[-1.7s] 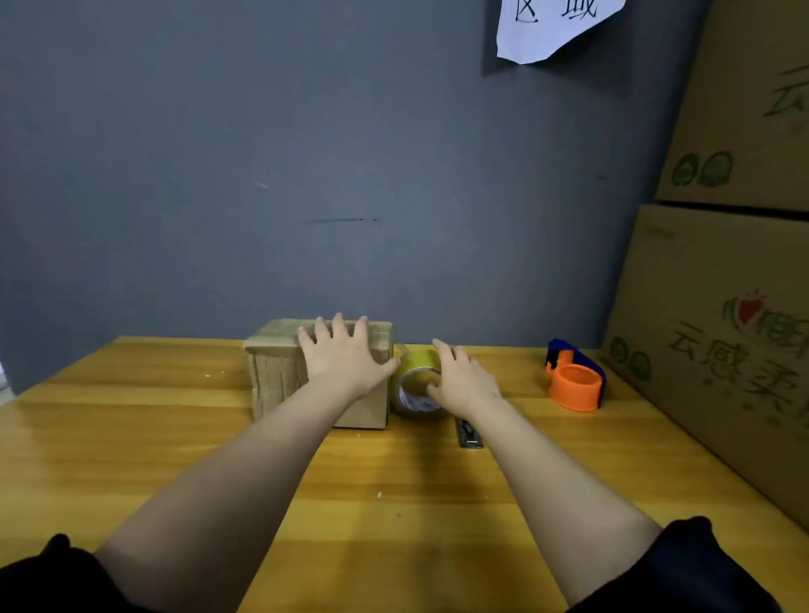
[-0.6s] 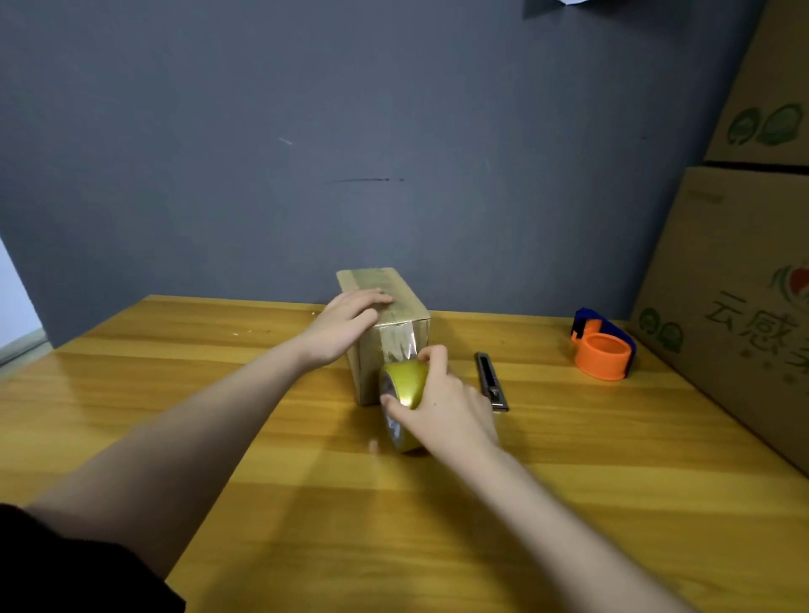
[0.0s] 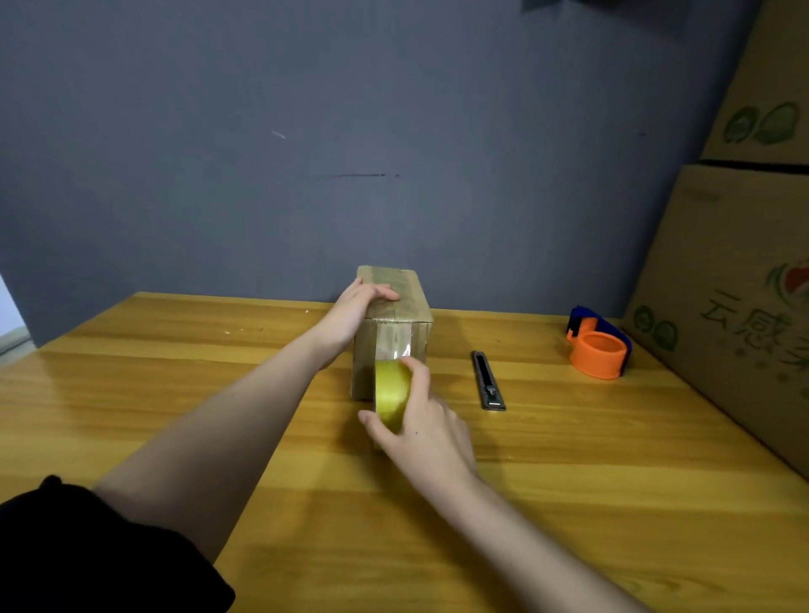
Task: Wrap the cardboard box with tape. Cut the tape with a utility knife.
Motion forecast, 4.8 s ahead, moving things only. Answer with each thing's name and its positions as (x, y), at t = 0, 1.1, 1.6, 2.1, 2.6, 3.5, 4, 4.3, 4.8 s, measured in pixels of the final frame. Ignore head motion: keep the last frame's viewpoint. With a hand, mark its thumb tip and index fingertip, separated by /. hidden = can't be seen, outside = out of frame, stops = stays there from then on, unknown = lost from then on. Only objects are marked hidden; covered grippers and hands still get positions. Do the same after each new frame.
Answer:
black and silver utility knife: (487, 380) (487, 380) (518, 389) (507, 397) (511, 397) (515, 402) (528, 397) (502, 373) (461, 359)
left hand: (377, 288)/(403, 296) (480, 349)/(503, 366) (494, 380)/(501, 378) (489, 384)/(500, 376) (488, 381)/(507, 380) (495, 387)/(510, 388) (505, 392)/(524, 384) (455, 368)/(467, 366) (397, 355)/(361, 291)
right hand: (362, 401)/(404, 346) (507, 384)/(496, 384) (498, 406)/(512, 392) (505, 420)/(487, 406) (509, 404)/(515, 427) (513, 394)/(500, 410) (517, 394)/(513, 407) (496, 366)/(484, 381) (457, 349)/(447, 363)

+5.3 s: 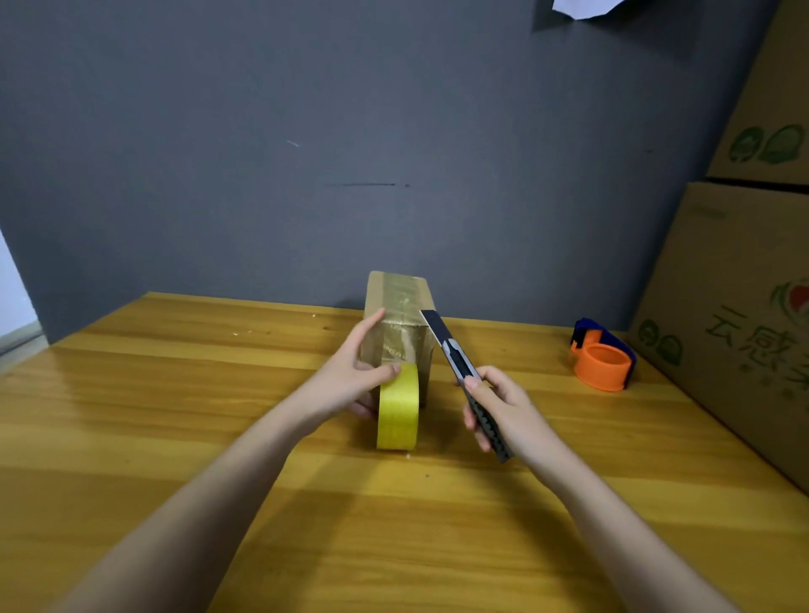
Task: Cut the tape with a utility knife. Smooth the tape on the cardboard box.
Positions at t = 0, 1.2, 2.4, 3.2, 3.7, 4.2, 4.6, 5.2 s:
small cardboard box: (398, 332) (399, 333) (395, 336) (395, 336) (395, 336) (394, 334) (397, 334) (410, 360)
yellowish tape roll: (398, 406) (398, 408) (516, 427) (527, 417) (527, 420) stops
black and silver utility knife: (468, 383) (444, 362) (587, 435) (600, 443) (599, 442) (615, 465) stops
left hand: (406, 366)/(389, 304) (406, 372)/(385, 307) (530, 445)/(543, 380) (567, 428)/(535, 428) (575, 441)/(554, 409) (364, 305)/(375, 279) (374, 307)/(401, 301) (396, 332)/(415, 329)
right hand: (463, 376)/(457, 389) (443, 366)/(452, 351) (573, 439)/(578, 416) (584, 437)/(604, 431) (607, 418)/(610, 402) (401, 341)/(399, 359) (397, 338)/(387, 351) (411, 367)/(398, 382)

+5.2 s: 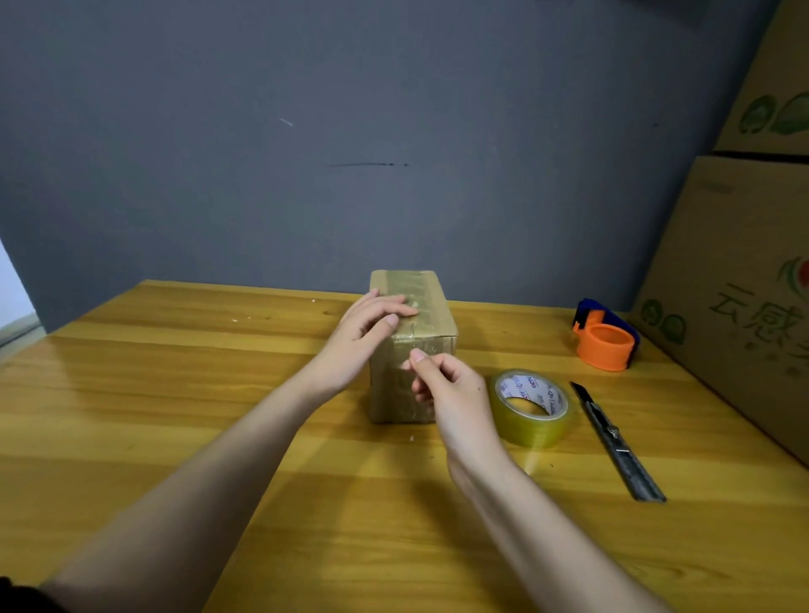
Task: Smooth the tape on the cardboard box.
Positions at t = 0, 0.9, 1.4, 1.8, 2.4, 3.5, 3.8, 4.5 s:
left hand: (398, 315)/(417, 311) (420, 350)/(421, 314) (417, 364)/(422, 312) (420, 355)/(422, 311) (429, 362)/(422, 313) (418, 350)/(410, 313) (421, 369)/(409, 312) (405, 341)/(403, 311)
right hand: (414, 350)/(401, 366) (420, 362)/(412, 386) (420, 366)/(419, 394) (454, 323)/(468, 307) (432, 350)/(436, 311) (425, 344)/(435, 313) (420, 360)/(437, 312) (415, 342)/(436, 314)

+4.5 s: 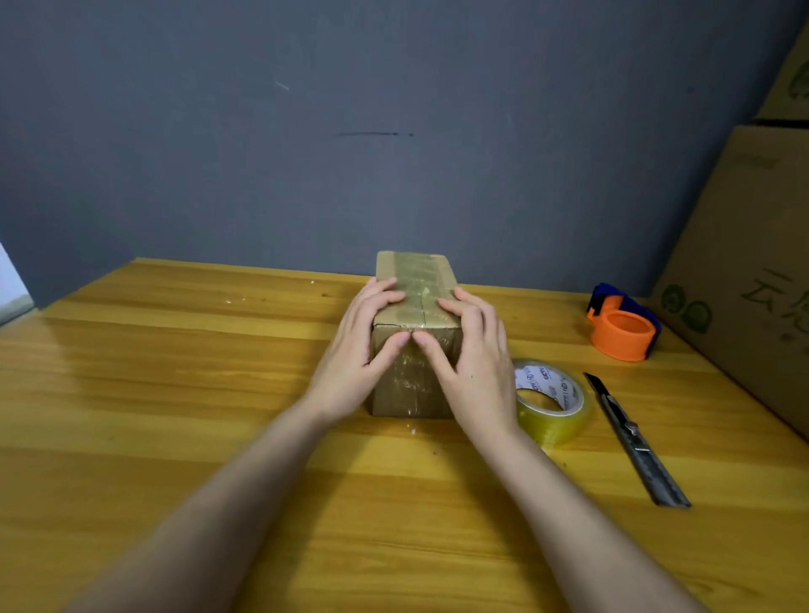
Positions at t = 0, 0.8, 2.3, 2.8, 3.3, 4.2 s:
left hand: (407, 328)/(405, 294) (399, 341)/(405, 293) (436, 350)/(404, 291) (426, 373)/(406, 291) (414, 363)/(408, 294) (551, 405)/(549, 374)
right hand: (418, 329)/(442, 298) (417, 340)/(442, 298) (437, 339)/(443, 297) (428, 364)/(442, 294) (423, 362)/(443, 295) (556, 334)/(541, 330)

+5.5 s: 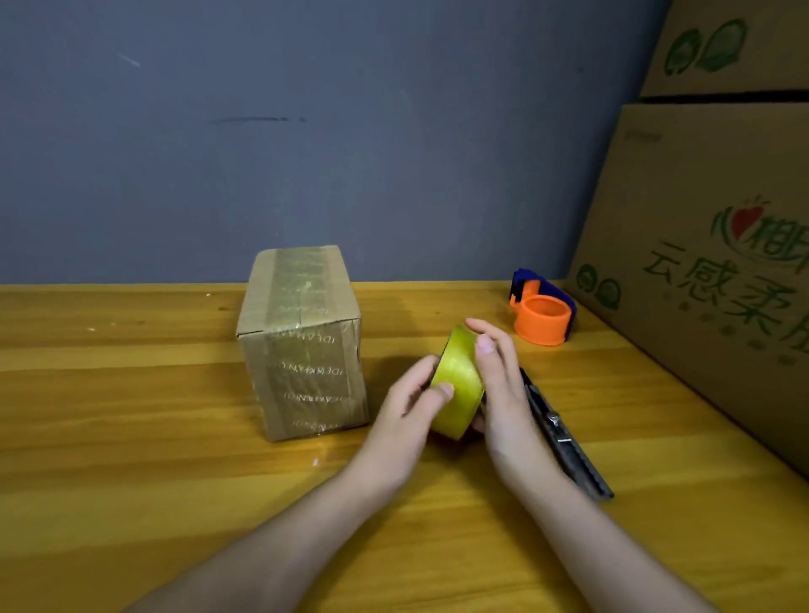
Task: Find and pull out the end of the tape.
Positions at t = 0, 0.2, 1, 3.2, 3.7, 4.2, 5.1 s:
yellowish tape roll: (458, 383) (456, 381) (439, 382) (443, 383) (446, 383) (434, 374) (435, 380)
left hand: (458, 384)/(475, 369) (450, 369)/(475, 383) (428, 372)/(466, 363) unknown
right hand: (475, 340)/(459, 322) (472, 341)/(459, 314) (444, 365)/(454, 316) (453, 364)/(464, 319) (453, 365)/(465, 318) (435, 376)/(443, 325) (428, 382)/(431, 383)

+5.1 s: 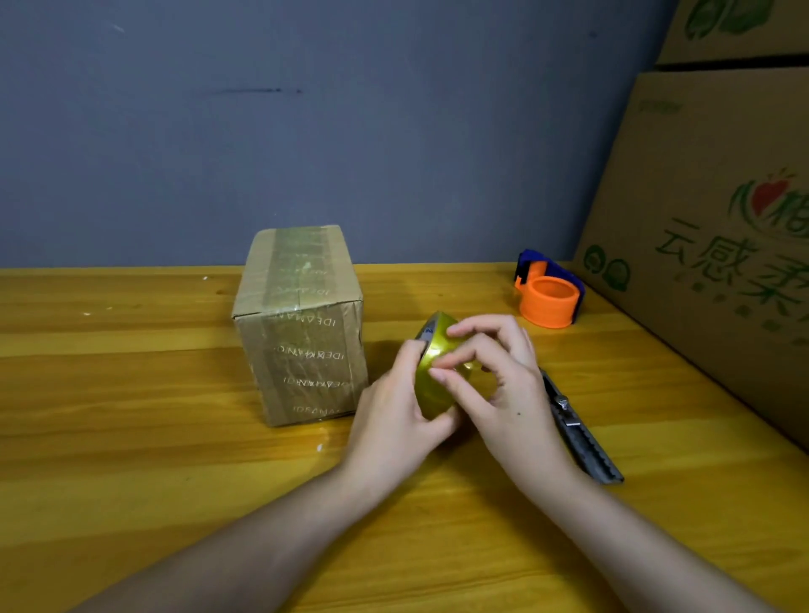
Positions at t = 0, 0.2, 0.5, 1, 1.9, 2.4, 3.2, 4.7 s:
yellowish tape roll: (441, 364) (447, 365) (448, 366) (452, 369) (455, 373) (444, 376) (447, 373) (452, 370)
left hand: (460, 402)/(441, 348) (455, 404)/(441, 350) (455, 404)/(442, 350) (461, 409)/(445, 356) (464, 417)/(450, 360) (464, 415)/(453, 351) (480, 410)/(457, 361) (475, 385)/(462, 367)
right hand: (435, 366)/(438, 367) (443, 366)/(446, 334) (443, 367)/(439, 348) (445, 372)/(449, 363) (449, 375)/(457, 352) (465, 362)/(468, 354) (465, 364)/(463, 360) (470, 352)/(469, 333)

